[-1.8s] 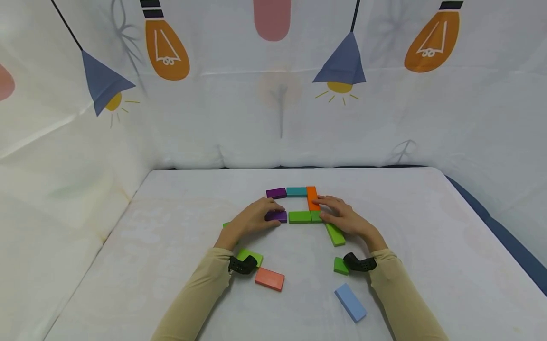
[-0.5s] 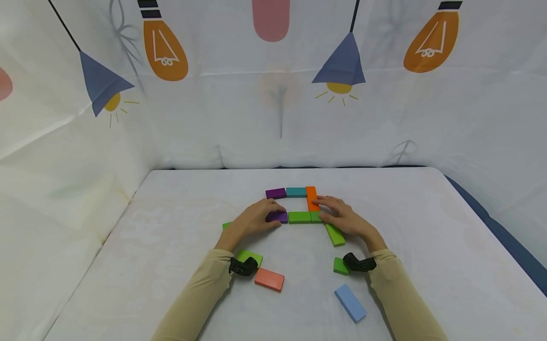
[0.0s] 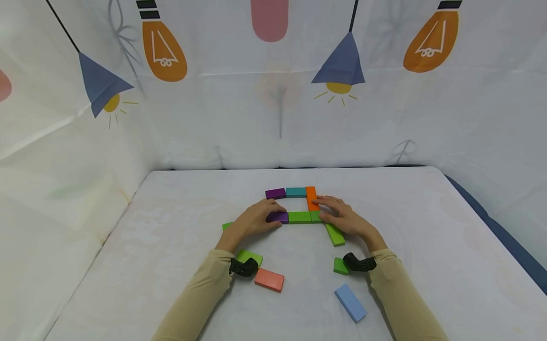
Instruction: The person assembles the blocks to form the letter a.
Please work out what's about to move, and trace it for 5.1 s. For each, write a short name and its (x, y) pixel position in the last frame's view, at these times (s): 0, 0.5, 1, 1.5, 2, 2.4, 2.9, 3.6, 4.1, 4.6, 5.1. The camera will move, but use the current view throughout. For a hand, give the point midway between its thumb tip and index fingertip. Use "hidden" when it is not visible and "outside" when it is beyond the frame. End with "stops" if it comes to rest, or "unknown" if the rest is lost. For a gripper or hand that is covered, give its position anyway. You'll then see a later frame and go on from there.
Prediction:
green rectangular block: (226, 225) (226, 225) (226, 225) (226, 225) (226, 225) (226, 225) (226, 225) (226, 225) (228, 237) stops
left hand: (284, 221) (285, 221) (284, 221) (285, 221) (285, 221) (283, 215) (262, 212) (237, 229) (226, 237) (229, 241) (235, 238)

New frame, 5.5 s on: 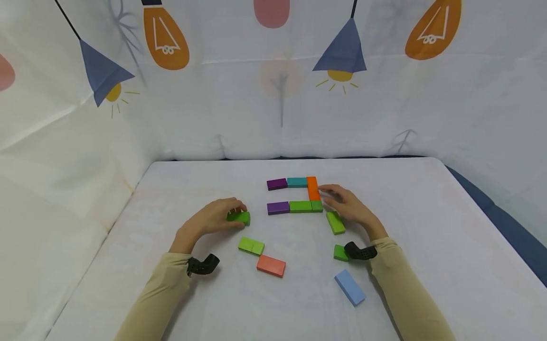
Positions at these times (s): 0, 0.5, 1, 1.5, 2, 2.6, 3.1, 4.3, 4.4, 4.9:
green rectangular block: (238, 218) (243, 213) (247, 210) (253, 209) (258, 211) (261, 211) (265, 213) stops
left hand: (243, 222) (248, 215) (253, 214) (257, 213) (261, 213) (264, 212) (266, 214) (265, 215) (264, 217) (261, 219)
right hand: (323, 195) (319, 195) (314, 201) (334, 208) (336, 216) (338, 223) stops

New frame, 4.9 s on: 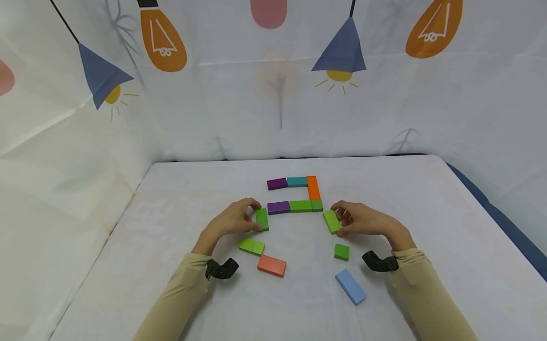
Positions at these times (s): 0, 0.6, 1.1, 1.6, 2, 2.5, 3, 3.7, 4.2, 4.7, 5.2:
lime green rectangular block: (332, 222) (329, 220) (326, 220) (325, 220) (324, 219) (323, 220) stops
right hand: (338, 226) (334, 224) (332, 224) (330, 223) (329, 223) (328, 223) (327, 223) (327, 226) (326, 227) (326, 225) (325, 219)

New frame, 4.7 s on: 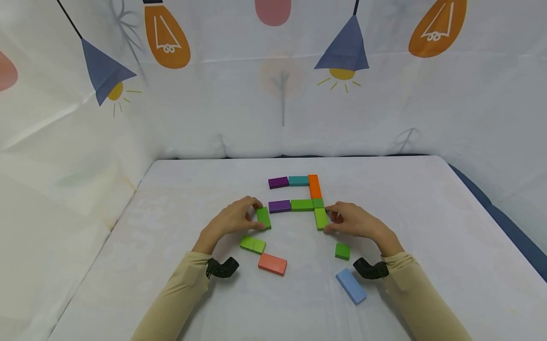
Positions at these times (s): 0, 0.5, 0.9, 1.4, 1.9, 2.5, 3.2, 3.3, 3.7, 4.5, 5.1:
lime green block with a center seam: (253, 244) (253, 244) (253, 244) (253, 244) (253, 244) (253, 244) (253, 244) (253, 244) (255, 245) (254, 241) (259, 227)
left hand: (263, 220) (263, 220) (263, 219) (265, 218) (258, 213) (259, 220) (257, 219) (256, 226) (255, 249) (254, 248) (261, 235)
right hand: (327, 223) (327, 218) (327, 216) (319, 225) (302, 242) (277, 267) (276, 270) (276, 269) (274, 270) (278, 270) (283, 271)

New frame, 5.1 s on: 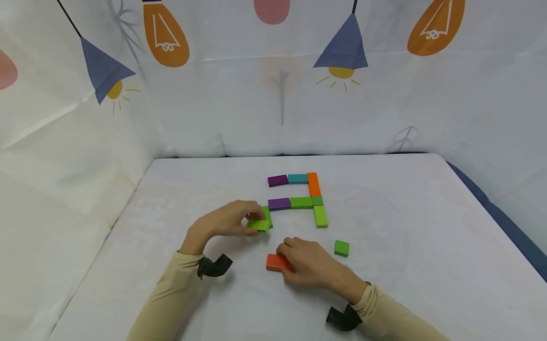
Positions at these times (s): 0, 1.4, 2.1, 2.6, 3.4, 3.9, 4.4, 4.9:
lime green block with a center seam: (258, 224) (275, 229) (275, 235) stops
salmon rectangular block: (279, 263) (287, 266) (293, 266) (296, 262) (297, 256) (298, 251) (299, 248) (299, 245)
left hand: (260, 233) (279, 236) (278, 243) stops
right hand: (282, 268) (291, 271) (296, 270) (298, 266) (301, 258) (302, 254) (303, 251) (304, 249)

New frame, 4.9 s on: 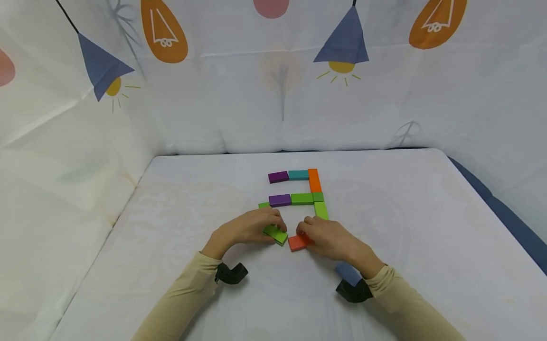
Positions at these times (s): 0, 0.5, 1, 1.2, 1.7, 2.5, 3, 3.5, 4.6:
small green square block: (343, 243) (343, 243) (343, 243) (343, 243) (343, 243) (343, 243) (342, 243) (339, 238) (326, 228)
left hand: (280, 241) (283, 241) (272, 227) (269, 223) (268, 226) (275, 233) (295, 244) (295, 244) (300, 243)
right hand: (305, 245) (305, 240) (327, 226) (317, 233) (307, 241) (345, 234) (346, 249) (343, 245) (330, 233)

